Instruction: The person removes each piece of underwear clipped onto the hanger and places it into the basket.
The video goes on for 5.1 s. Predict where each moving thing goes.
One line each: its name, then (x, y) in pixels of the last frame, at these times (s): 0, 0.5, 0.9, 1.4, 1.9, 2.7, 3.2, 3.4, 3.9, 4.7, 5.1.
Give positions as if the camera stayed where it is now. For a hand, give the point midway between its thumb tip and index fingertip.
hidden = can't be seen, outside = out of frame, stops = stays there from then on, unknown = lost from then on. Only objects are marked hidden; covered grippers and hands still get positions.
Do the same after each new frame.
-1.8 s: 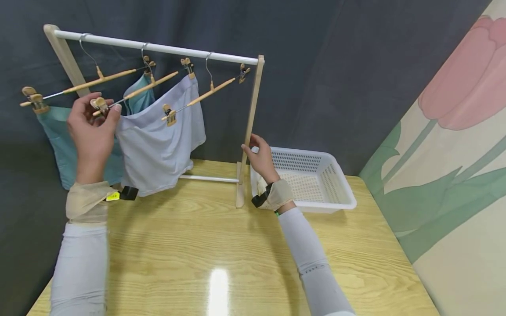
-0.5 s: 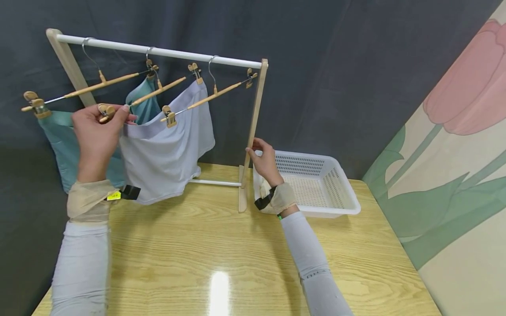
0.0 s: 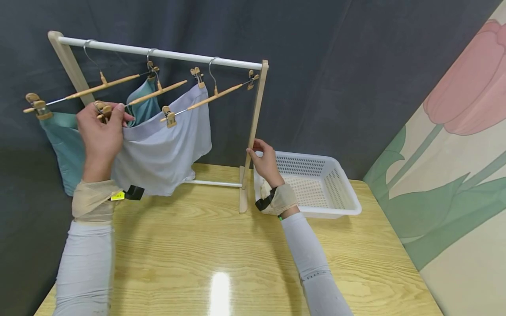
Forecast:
lavender underwear: (161, 151) (151, 151) (151, 160) (150, 183) (167, 197) (195, 200) (215, 200) (222, 203) (238, 215) (250, 213) (249, 214)
wooden clip hanger: (157, 93) (150, 86) (146, 97) (153, 130) (175, 158) (210, 171) (231, 172) (240, 174) (254, 180) (265, 183) (265, 182)
left hand: (129, 104) (115, 99) (108, 113) (120, 145) (141, 169) (173, 172) (193, 172) (198, 172) (216, 177) (223, 171) (222, 170)
right hand: (254, 145) (254, 145) (254, 145) (254, 145) (254, 145) (273, 156) (288, 166) (285, 169) (267, 182) (278, 185) (278, 184)

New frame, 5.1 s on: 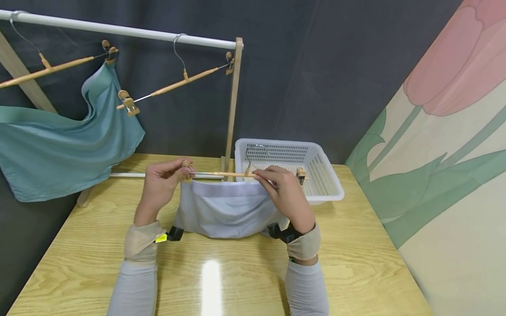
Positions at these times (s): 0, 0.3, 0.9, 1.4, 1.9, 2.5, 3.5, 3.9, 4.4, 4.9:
lavender underwear: (231, 209) (231, 209) (236, 218) (237, 218) (238, 220) (243, 220) stops
wooden clip hanger: (246, 176) (246, 176) (245, 175) (243, 176) (241, 177) (236, 177) (232, 175) stops
left hand: (197, 165) (197, 165) (198, 162) (223, 170) (233, 179) (228, 180) (223, 177) stops
right hand: (260, 176) (260, 177) (259, 177) (256, 178) (254, 178) (275, 168) (287, 171) stops

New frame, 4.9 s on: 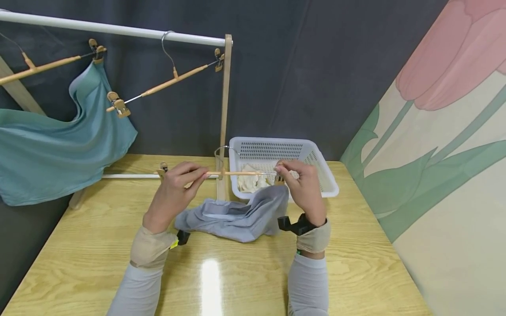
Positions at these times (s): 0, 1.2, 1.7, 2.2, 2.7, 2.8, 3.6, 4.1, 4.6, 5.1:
lavender underwear: (239, 219) (226, 230) stops
wooden clip hanger: (223, 173) (218, 172) (217, 172) (208, 176) (181, 176) (173, 175) (99, 161) (86, 131) (88, 94) (88, 69)
left hand: (214, 175) (208, 174) (207, 174) (199, 178) (168, 179) (160, 179) (78, 174) (61, 146) (64, 104) (65, 78)
right hand: (282, 169) (277, 166) (274, 165) (263, 166) (239, 160) (238, 154) (226, 127) stops

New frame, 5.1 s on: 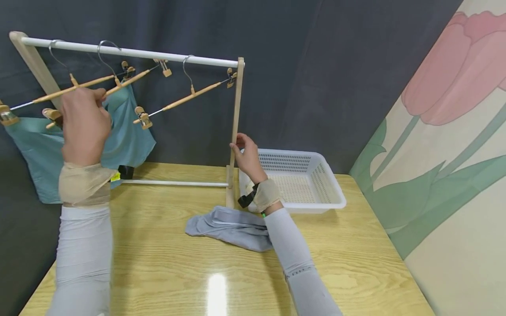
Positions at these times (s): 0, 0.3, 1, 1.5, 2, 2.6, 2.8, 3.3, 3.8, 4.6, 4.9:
lavender underwear: (234, 229) (234, 229) (234, 229) (234, 229) (234, 229) (234, 229) (234, 229) (234, 229) (245, 226) stops
left hand: (103, 94) (105, 92) (111, 93) (112, 91) (117, 96) (198, 162) (216, 176) (239, 210) (256, 219) (249, 218) (244, 219)
right hand: (238, 140) (237, 140) (237, 139) (237, 140) (236, 140) (237, 144) (240, 153) (281, 174) (328, 178) (332, 180) (332, 181)

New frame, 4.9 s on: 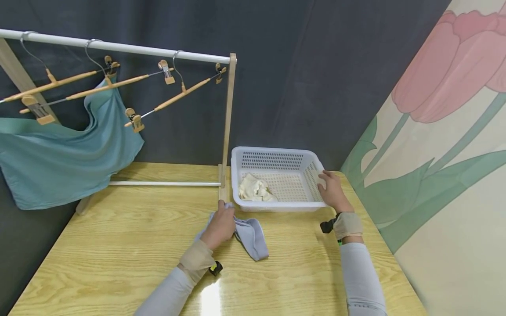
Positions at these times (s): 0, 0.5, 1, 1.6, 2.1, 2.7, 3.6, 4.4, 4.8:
lavender underwear: (240, 232) (236, 230) (230, 230) (229, 229) (222, 218) (228, 184) (274, 170) (274, 187) (274, 191)
left hand: (238, 219) (238, 228) (237, 223) (235, 222) (221, 207) (224, 175) (264, 162) (264, 187) (269, 196)

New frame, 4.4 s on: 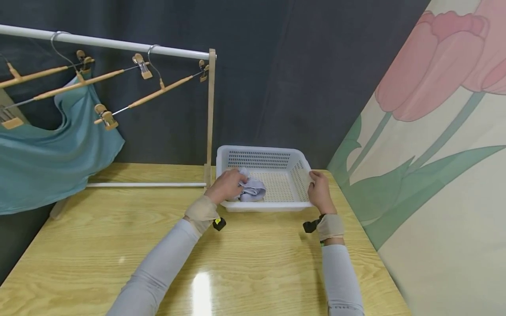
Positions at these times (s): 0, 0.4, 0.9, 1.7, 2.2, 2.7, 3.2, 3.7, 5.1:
lavender underwear: (251, 188) (251, 191) (234, 197) stops
teal underwear: (51, 158) (51, 158) (51, 158) (51, 158) (51, 158) (51, 158) (51, 158) (51, 158) (33, 161)
wooden clip hanger: (18, 80) (18, 80) (18, 80) (18, 80) (18, 80) (18, 80) (18, 80) (18, 80) (5, 74)
left hand: (250, 187) (255, 196) (259, 197) (254, 203) (228, 223) (180, 213) (93, 191) outside outside
right hand: (318, 176) (318, 176) (318, 176) (317, 177) (311, 175) (261, 157) (223, 141) (215, 140) (217, 141)

